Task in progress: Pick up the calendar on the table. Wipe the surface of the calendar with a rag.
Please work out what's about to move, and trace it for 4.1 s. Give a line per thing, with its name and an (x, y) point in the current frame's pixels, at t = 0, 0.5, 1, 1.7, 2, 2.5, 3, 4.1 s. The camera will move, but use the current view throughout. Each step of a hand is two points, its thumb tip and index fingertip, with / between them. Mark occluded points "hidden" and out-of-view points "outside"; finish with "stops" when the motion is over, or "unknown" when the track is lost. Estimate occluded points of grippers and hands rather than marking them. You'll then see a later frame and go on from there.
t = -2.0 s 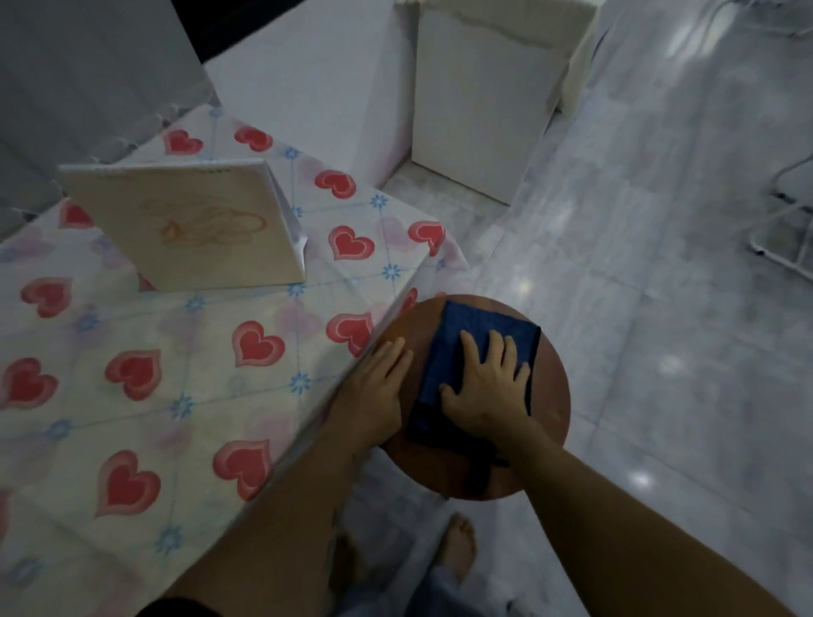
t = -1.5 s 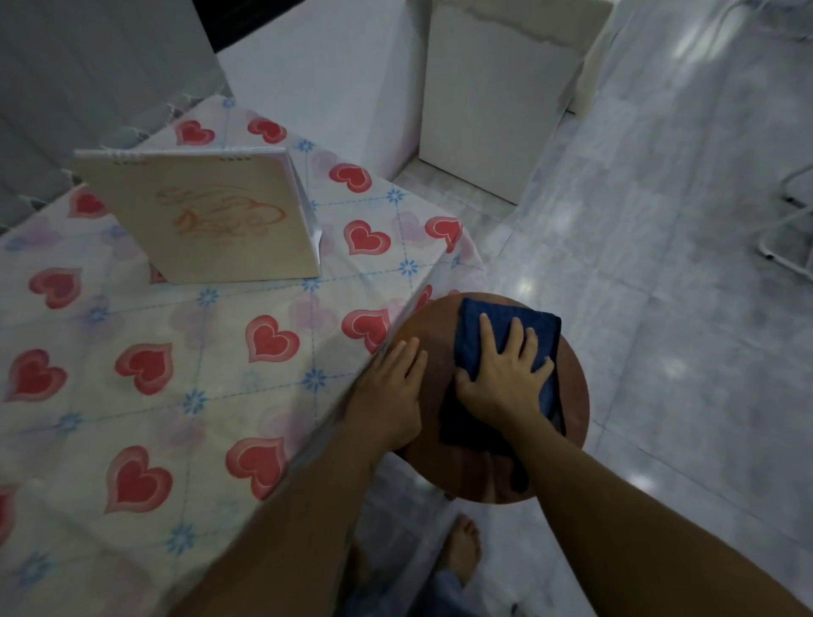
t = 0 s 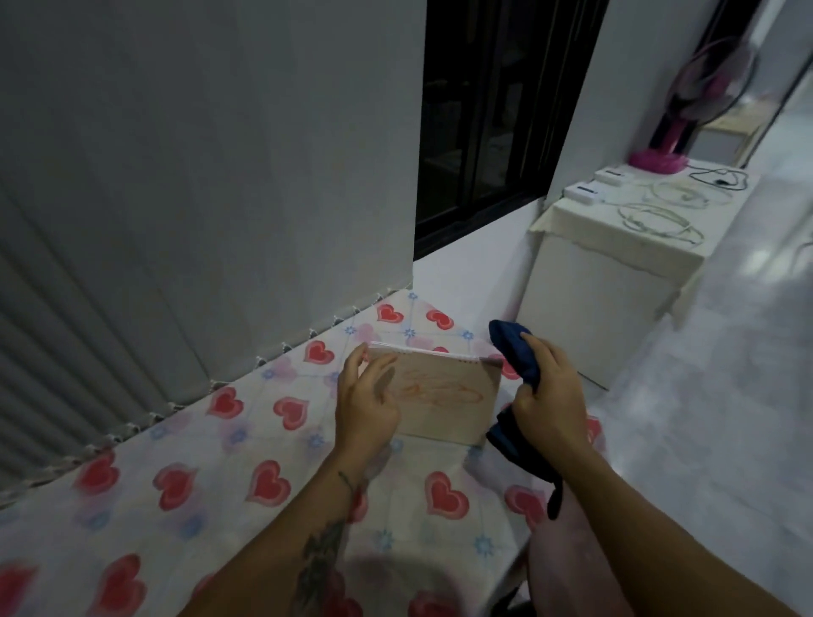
blue rag: (521, 401) (506, 399) (486, 383) (573, 424) (589, 440) (472, 528) (334, 570) (330, 530)
cream spiral-bound desk calendar: (432, 394) (434, 391) (430, 398) (524, 439) (526, 457) (400, 454) (305, 499) (327, 502)
left hand: (395, 382)/(392, 351) (381, 370)/(399, 361) (381, 350)/(398, 328) (467, 402)/(473, 359) (471, 416)/(491, 376) (314, 426)/(307, 375) (198, 482)/(188, 413) (218, 487)/(196, 398)
right hand: (528, 391)/(525, 335) (514, 386)/(513, 336) (481, 384)/(481, 337) (570, 441)/(542, 395) (568, 447)/(543, 388) (461, 543)/(423, 462) (287, 565)/(279, 461) (288, 471)/(286, 390)

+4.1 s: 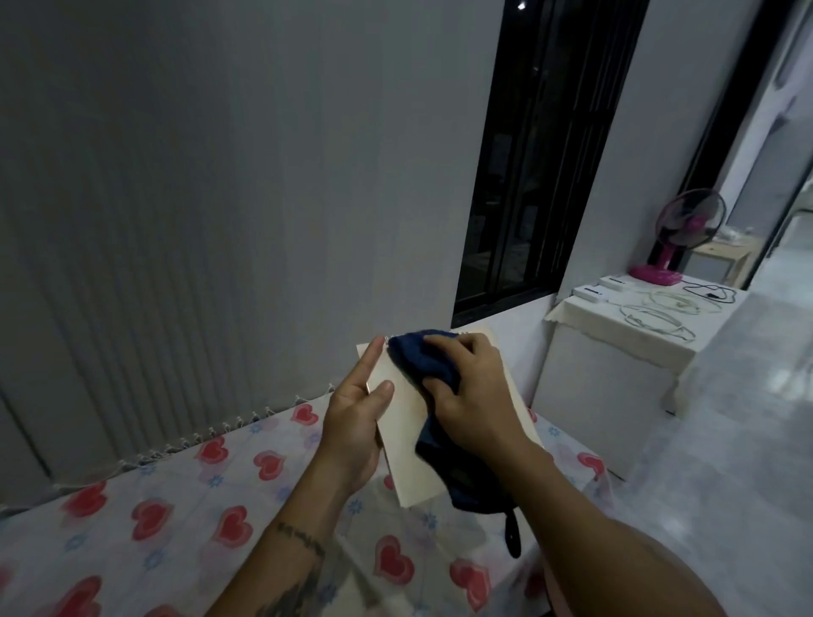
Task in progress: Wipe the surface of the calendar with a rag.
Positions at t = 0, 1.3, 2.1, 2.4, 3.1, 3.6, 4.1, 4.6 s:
blue rag: (445, 407) (446, 423) (422, 463) (450, 425) (443, 423) (440, 432) (408, 481) (420, 472)
cream spiral-bound desk calendar: (432, 413) (416, 410) (422, 410) (414, 415) (396, 419) (398, 435) (406, 408) (407, 393)
left hand: (390, 383)/(384, 339) (351, 367)/(363, 336) (357, 373)/(367, 344) (349, 377)/(357, 349) (332, 389)/(343, 359) (334, 400)/(342, 370) (332, 383)/(342, 356) (334, 376)/(341, 348)
right hand: (428, 374)/(429, 337) (437, 417)/(424, 378) (411, 459)/(396, 420) (451, 392)/(449, 359) (448, 388)/(448, 357) (438, 403)/(430, 367) (399, 482)/(383, 443) (412, 462)/(403, 423)

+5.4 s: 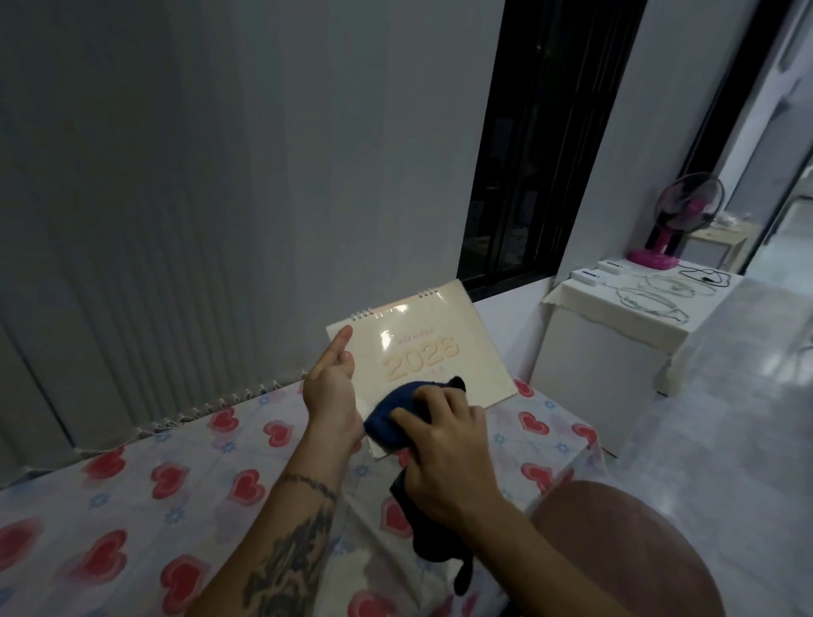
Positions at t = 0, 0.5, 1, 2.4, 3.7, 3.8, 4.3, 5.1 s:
blue rag: (417, 452) (475, 422) (435, 425) (442, 416) (431, 467) (441, 464) (499, 427) (467, 406)
cream spiral-bound desk calendar: (422, 361) (412, 374) (438, 369) (454, 393) (434, 364) (434, 362) (425, 378) (434, 397)
left hand: (343, 347)/(351, 324) (344, 351)/(353, 325) (365, 346)/(382, 316) (382, 360)/(404, 337) (358, 351)/(375, 344) (365, 346)/(375, 348) (357, 353)/(375, 328) (380, 364)/(398, 337)
right hand: (409, 453)/(398, 420) (473, 397)/(467, 367) (430, 430)/(414, 381) (427, 391)/(420, 357) (427, 462)/(407, 437) (438, 458)/(418, 437) (505, 393)/(492, 372) (464, 368)/(463, 338)

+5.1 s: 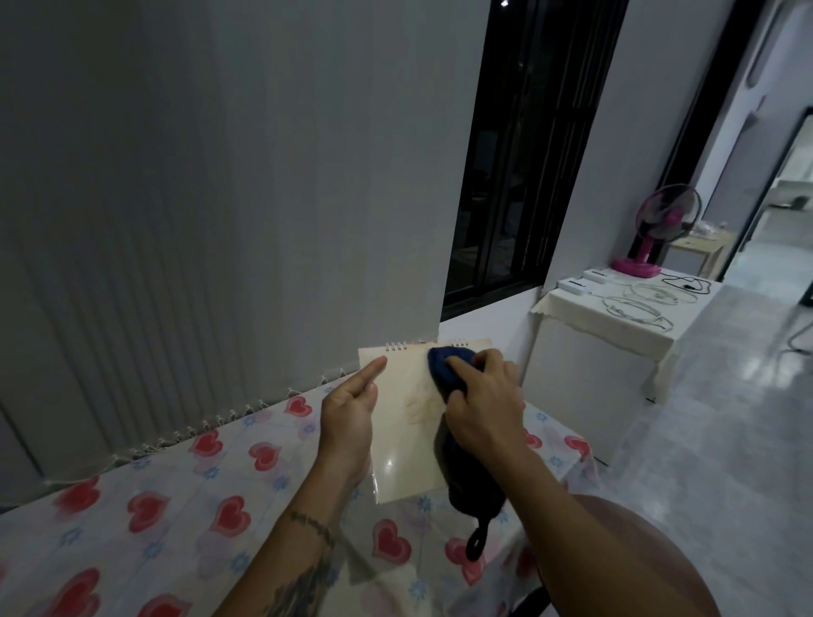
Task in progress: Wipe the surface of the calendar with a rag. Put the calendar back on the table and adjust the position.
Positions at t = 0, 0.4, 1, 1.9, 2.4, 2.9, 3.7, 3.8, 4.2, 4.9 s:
blue rag: (460, 426) (469, 433) (441, 448) (426, 533) (466, 533) (548, 568) (632, 586) (630, 585) (636, 557) (609, 517)
cream spiral-bound desk calendar: (426, 417) (416, 428) (410, 414) (417, 488) (402, 521) stops
left hand: (369, 385)/(388, 357) (357, 392)/(370, 367) (348, 387)/(363, 363) (359, 478)/(372, 455) (345, 502)/(352, 484) (458, 498)/(473, 489) (587, 546)/(584, 533) (592, 543)/(582, 528) (584, 530)/(584, 509) (404, 489)/(405, 472)
right hand: (456, 387)/(454, 356) (470, 391)/(465, 364) (440, 417)/(437, 383) (431, 524)/(419, 496) (479, 515)/(472, 486) (548, 548)/(543, 517) (641, 560)/(633, 539) (634, 568)/(628, 547) (649, 541)/(643, 511) (493, 474)/(486, 461)

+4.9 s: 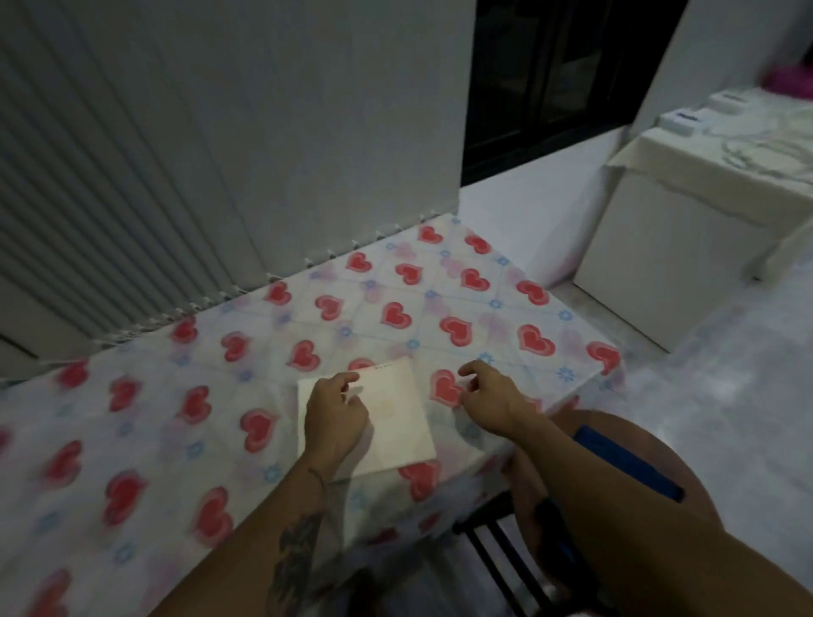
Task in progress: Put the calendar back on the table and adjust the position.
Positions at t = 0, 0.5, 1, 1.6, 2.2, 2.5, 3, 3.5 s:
cream spiral-bound desk calendar: (372, 417) (364, 423) (363, 421) (353, 402) (340, 401) (304, 372) (220, 279) (238, 273)
left hand: (350, 401)/(357, 381) (315, 399)/(311, 379) (307, 390)/(307, 369) (286, 375)/(283, 352) (256, 383)/(257, 367) (211, 351)/(207, 337) (152, 275)/(149, 252) (172, 279)/(172, 251)
right hand: (461, 391)/(460, 374) (395, 378)/(406, 359) (406, 371)/(417, 352) (398, 365)/(386, 344) (384, 342)/(380, 314) (343, 309)/(342, 283) (263, 228)/(263, 209) (273, 232)/(271, 215)

